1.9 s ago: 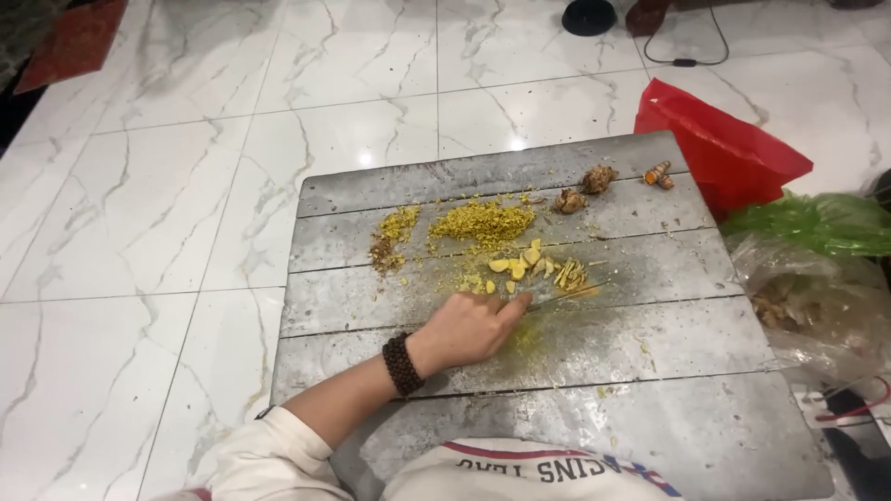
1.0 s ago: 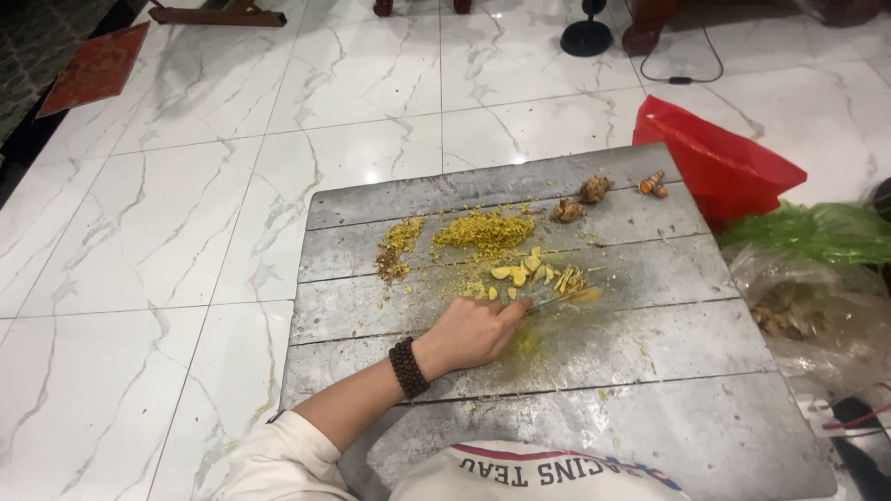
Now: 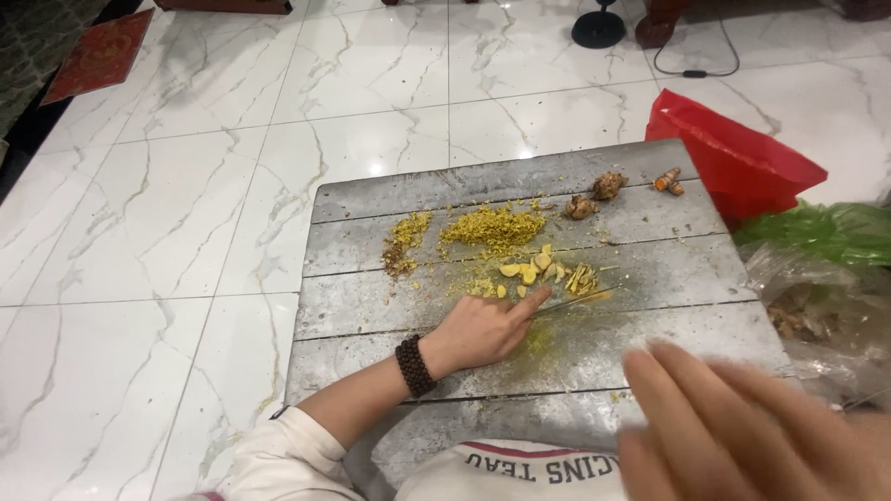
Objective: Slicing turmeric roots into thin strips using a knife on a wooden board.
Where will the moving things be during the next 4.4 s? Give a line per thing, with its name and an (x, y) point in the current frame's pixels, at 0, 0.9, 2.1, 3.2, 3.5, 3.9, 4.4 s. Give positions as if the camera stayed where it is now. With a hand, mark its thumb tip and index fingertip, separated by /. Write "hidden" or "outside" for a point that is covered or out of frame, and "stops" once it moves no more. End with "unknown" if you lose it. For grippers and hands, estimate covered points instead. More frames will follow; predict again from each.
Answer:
small knife with yellow handle: (564, 303) (556, 308) (563, 309) (559, 363) (564, 359) (575, 309) (559, 279)
small stack of turmeric slices: hidden hidden hidden hidden hidden (609, 261) (595, 294)
left hand: (529, 317)/(544, 282) (529, 320)/(541, 280) (521, 318)/(552, 287) (528, 348)/(556, 330) (529, 348)/(560, 328) (525, 330)/(569, 313) (513, 309)/(554, 283)
right hand: (648, 408)/(638, 410) (743, 391)/(726, 392) (573, 214)/(563, 199) (512, 282)/(508, 274) (518, 271)/(511, 271) (619, 263)/(608, 247) (604, 302)/(598, 278)

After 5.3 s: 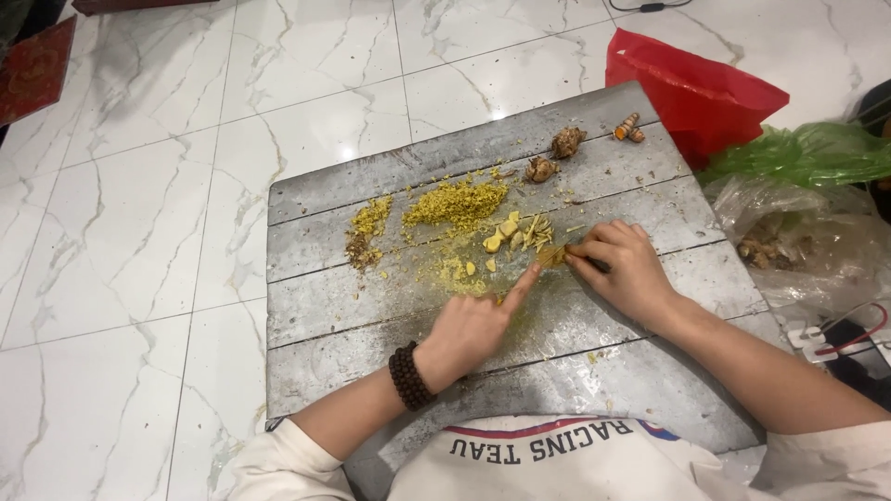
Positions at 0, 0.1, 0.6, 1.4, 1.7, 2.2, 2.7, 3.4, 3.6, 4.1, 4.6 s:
small knife with yellow handle: (537, 267) (538, 268) (551, 262) (539, 268) (541, 268) (537, 251) stops
left hand: (488, 309)/(536, 269) (488, 312)/(537, 272) (505, 301)/(547, 264) (495, 312)/(533, 271) (494, 313)/(537, 272) (493, 299)/(531, 254) (505, 288)/(535, 247) stops
right hand: (572, 260)/(572, 254) (571, 260)/(571, 256) (572, 260)/(572, 256) (571, 259)/(572, 255) (572, 261)/(574, 252) (570, 265)/(566, 253) (573, 257)/(566, 255) (584, 257)/(579, 252) (588, 252)/(586, 244) (554, 270)/(560, 252) (555, 271)/(554, 256)

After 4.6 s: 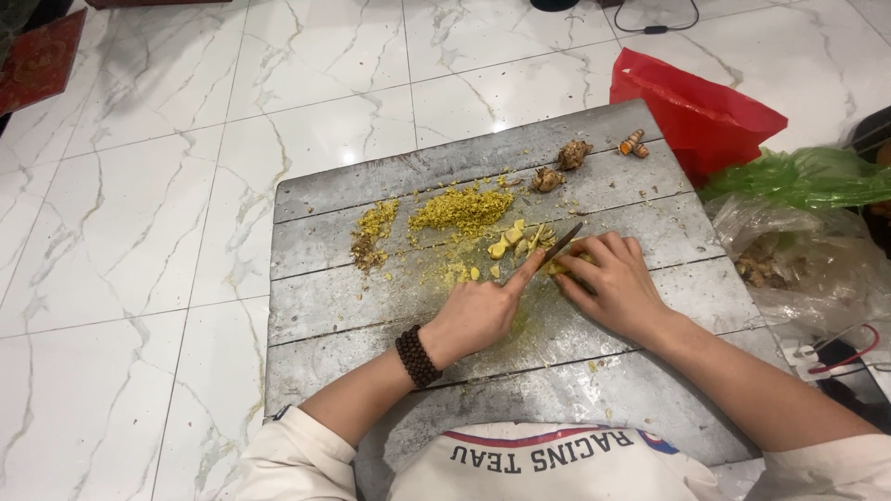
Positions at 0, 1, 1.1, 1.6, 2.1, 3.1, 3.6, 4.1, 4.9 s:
small knife with yellow handle: (547, 253) (545, 253) (546, 254) (546, 264) (547, 264) (551, 263) (547, 273) (548, 271) (558, 266)
left hand: (511, 291)/(540, 249) (513, 292)/(540, 248) (510, 291)/(539, 250) (505, 304)/(545, 263) (505, 305)/(543, 265) (502, 305)/(546, 262) (503, 328)/(542, 286) (510, 323)/(543, 277) (522, 309)/(554, 266)
right hand: (559, 278)/(558, 262) (569, 272)/(558, 257) (570, 270)/(563, 258) (578, 262)/(578, 253) (590, 251)/(581, 238) (566, 269)/(569, 264) (569, 267)/(571, 266) (559, 283)/(567, 263) (562, 292)/(570, 267)

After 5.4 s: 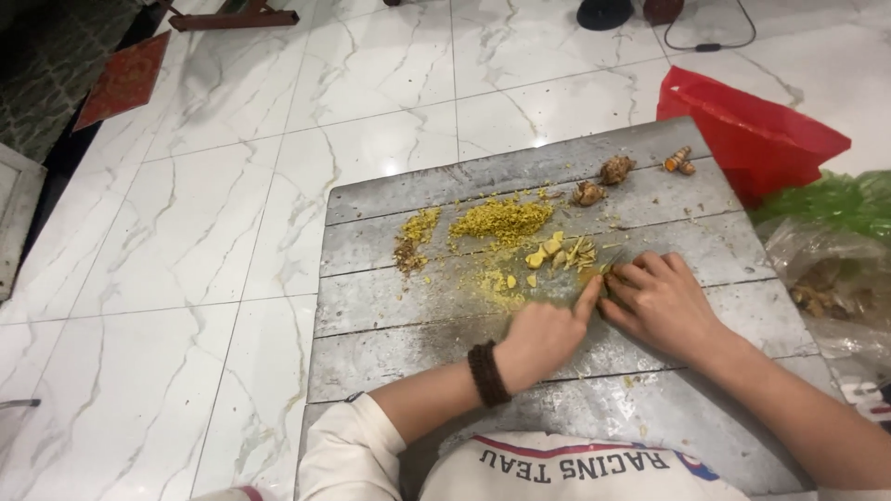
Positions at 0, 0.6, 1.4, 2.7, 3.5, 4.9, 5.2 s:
left hand: (561, 328)/(591, 283) (558, 347)/(588, 298) (559, 325)/(589, 283) (571, 340)/(589, 292) (567, 341)/(590, 293) (564, 318)/(584, 276) (559, 320)/(585, 282)
right hand: (598, 300)/(607, 283) (606, 303)/(609, 277) (609, 302)/(604, 280) (613, 308)/(604, 279) (614, 302)/(608, 280) (604, 319)/(599, 316) (610, 303)/(607, 277)

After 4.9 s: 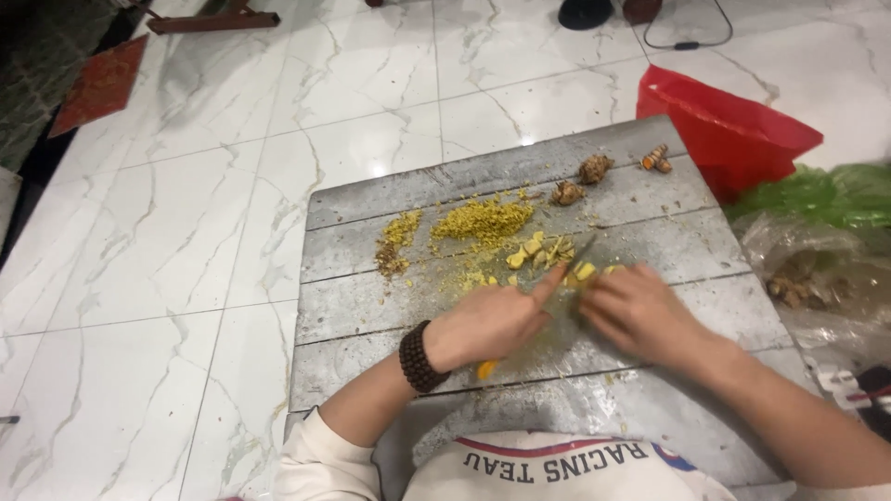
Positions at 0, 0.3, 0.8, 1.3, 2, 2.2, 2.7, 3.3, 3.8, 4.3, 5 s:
small knife with yellow handle: (569, 264) (565, 275) (567, 278) (564, 284) (561, 277) (570, 275) (571, 281) (565, 282) (578, 278) (582, 275) (576, 283)
left hand: (538, 315)/(557, 272) (534, 317)/(559, 277) (530, 314)/(563, 281) (530, 320)/(559, 286) (527, 323)/(554, 281) (535, 321)/(563, 281) (532, 335)/(567, 290) (523, 338)/(555, 293) (542, 323)/(571, 283) (539, 311)/(577, 277) (535, 327)/(573, 287)
right hand: (579, 314)/(575, 311) (585, 298)/(581, 272) (585, 298)/(582, 278) (580, 282)/(579, 272) (592, 299)/(592, 281) (595, 295)/(592, 273) (599, 289)/(593, 267) stops

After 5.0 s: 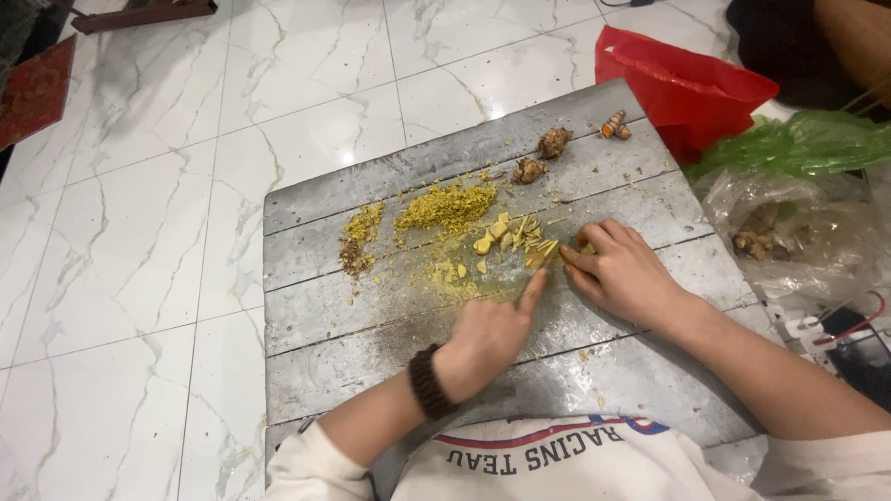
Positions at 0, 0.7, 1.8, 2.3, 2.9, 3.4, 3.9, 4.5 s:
small yellow turmeric slice: (586, 249) hidden hidden (586, 252) (564, 264) (562, 265) (559, 261) (556, 257)
left hand: (506, 316)/(541, 271) (512, 301)/(539, 261) (513, 312)/(542, 263) (506, 305)/(544, 253) (513, 294)/(540, 256) (518, 298)/(541, 259) (515, 297)/(541, 258) (510, 298)/(533, 255)
right hand: (572, 269)/(565, 253) (572, 269)/(567, 256) (576, 268)/(568, 256) (593, 269)/(583, 243) (573, 271)/(567, 262) (577, 272)/(566, 263) (572, 266)/(568, 261) (569, 263)/(564, 257)

